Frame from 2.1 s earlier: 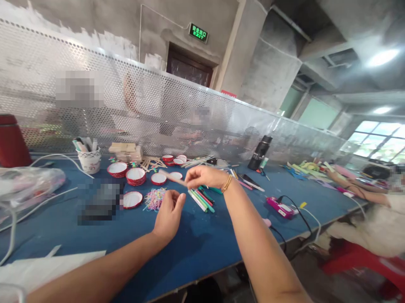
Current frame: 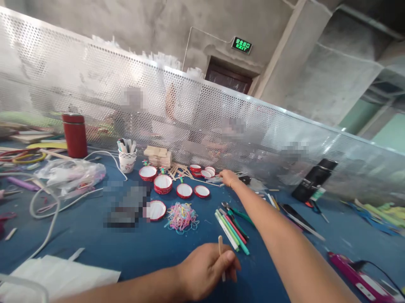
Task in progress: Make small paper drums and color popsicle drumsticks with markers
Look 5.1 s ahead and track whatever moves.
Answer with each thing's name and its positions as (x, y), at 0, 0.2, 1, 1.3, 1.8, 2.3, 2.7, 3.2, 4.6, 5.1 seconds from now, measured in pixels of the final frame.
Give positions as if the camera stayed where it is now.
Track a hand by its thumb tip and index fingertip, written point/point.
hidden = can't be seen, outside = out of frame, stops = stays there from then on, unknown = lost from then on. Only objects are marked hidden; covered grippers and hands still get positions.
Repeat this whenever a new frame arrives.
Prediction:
wooden popsicle stick: (222, 258) (222, 258) (225, 251) (217, 228) (208, 224) (210, 233) (213, 233) (209, 229) (204, 240) (201, 244)
pink marker: (237, 231) (237, 231) (237, 231) (237, 231) (237, 231) (237, 231) (237, 231) (235, 222) (227, 200) (211, 202)
left hand: (234, 250)/(241, 277) (234, 247)/(240, 275) (245, 250)/(239, 265) (232, 232)/(228, 239) (215, 223)/(214, 226) (220, 227)/(217, 238) (222, 228)/(220, 240) (213, 229)/(218, 233) (212, 221)/(210, 225) (212, 222)/(209, 225)
right hand: (224, 180)/(219, 177) (227, 181)/(223, 176) outside outside outside/(236, 297) (250, 229)/(251, 231) (251, 218)/(249, 217) (243, 225)/(240, 225) (224, 194)/(219, 185) (203, 192)/(200, 194)

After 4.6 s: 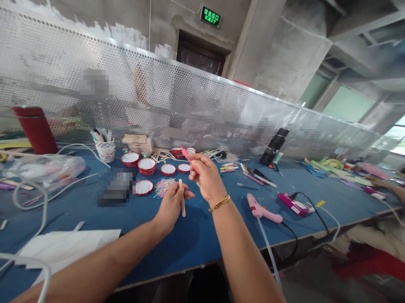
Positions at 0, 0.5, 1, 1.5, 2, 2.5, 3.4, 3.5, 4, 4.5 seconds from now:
wooden popsicle stick: (182, 198) (180, 201) (186, 188) (169, 188) (182, 175) (181, 175) (182, 168) (181, 169) (182, 179) (185, 186)
pink marker: (190, 161) (179, 164) (200, 157) (185, 178) (197, 169) (195, 169) (195, 168) (195, 169) (203, 162) (198, 172)
white paper sheet: (66, 248) (66, 248) (66, 248) (66, 248) (90, 252) (107, 272) (130, 241) stops
left hand: (187, 183)/(187, 188) (187, 185)/(186, 188) (187, 178)/(182, 181) (172, 178)/(165, 182) (118, 239)/(111, 232) (150, 225)/(153, 208) (186, 162)/(186, 170) (188, 165)/(188, 171) (188, 172)/(186, 173) (192, 179)/(189, 187)
right hand: (192, 160)/(189, 155) (175, 161)/(174, 164) (186, 163)/(187, 159) (172, 188)/(178, 182) (183, 175)/(190, 171) (182, 176)/(188, 171) (186, 170)/(192, 168) (186, 170)/(191, 168) (204, 158)/(195, 161) (190, 168)/(190, 171)

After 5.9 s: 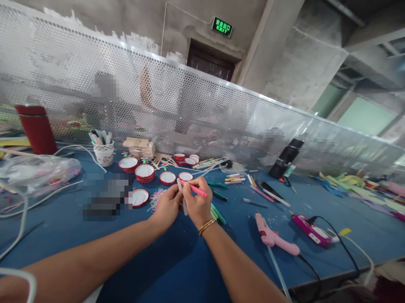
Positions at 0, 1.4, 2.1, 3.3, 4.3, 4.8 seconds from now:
left hand: (190, 189)/(188, 193) (191, 190)/(187, 196) (191, 189)/(186, 196) (190, 190)/(187, 195) (184, 196)/(187, 196) (185, 195)/(186, 197)

